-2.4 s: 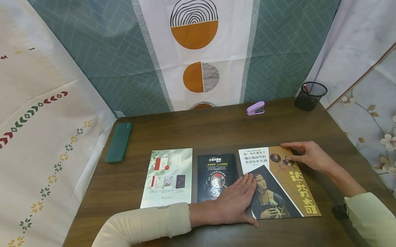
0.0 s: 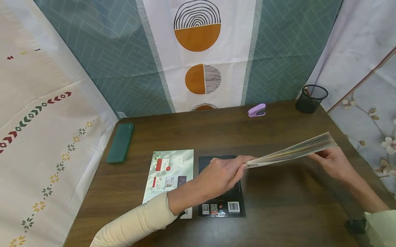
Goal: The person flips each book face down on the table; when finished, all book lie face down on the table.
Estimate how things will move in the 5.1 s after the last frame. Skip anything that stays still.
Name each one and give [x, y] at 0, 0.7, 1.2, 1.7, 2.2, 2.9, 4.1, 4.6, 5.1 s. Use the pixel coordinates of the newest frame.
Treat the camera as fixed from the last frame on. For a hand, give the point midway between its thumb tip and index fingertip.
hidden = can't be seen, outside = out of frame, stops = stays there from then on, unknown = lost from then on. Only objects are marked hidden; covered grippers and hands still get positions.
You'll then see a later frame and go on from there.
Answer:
large ochre and white art book: [291, 152] [276, 146] [270, 146] [266, 144] [265, 154] [269, 161] [271, 171] [271, 173] [272, 174]
left hand: [249, 164] [238, 150] [231, 153] [225, 159] [228, 174] [239, 184] [252, 199] [256, 202] [259, 206]

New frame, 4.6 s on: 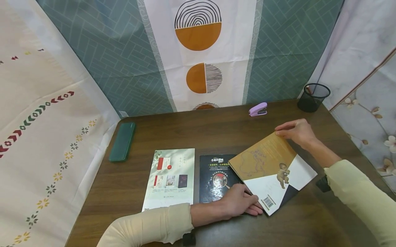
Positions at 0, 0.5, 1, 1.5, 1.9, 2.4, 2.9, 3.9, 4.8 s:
large ochre and white art book: [272, 172] [273, 173] [273, 175] [273, 175] [273, 175] [273, 175] [272, 175] [278, 182] [280, 184]
left hand: [256, 201] [260, 205] [263, 210] [257, 209] [254, 197] [242, 176] [237, 171] [244, 184] [249, 197]
right hand: [275, 131] [272, 132] [271, 134] [270, 136] [276, 146] [289, 161] [304, 172] [307, 169] [300, 161]

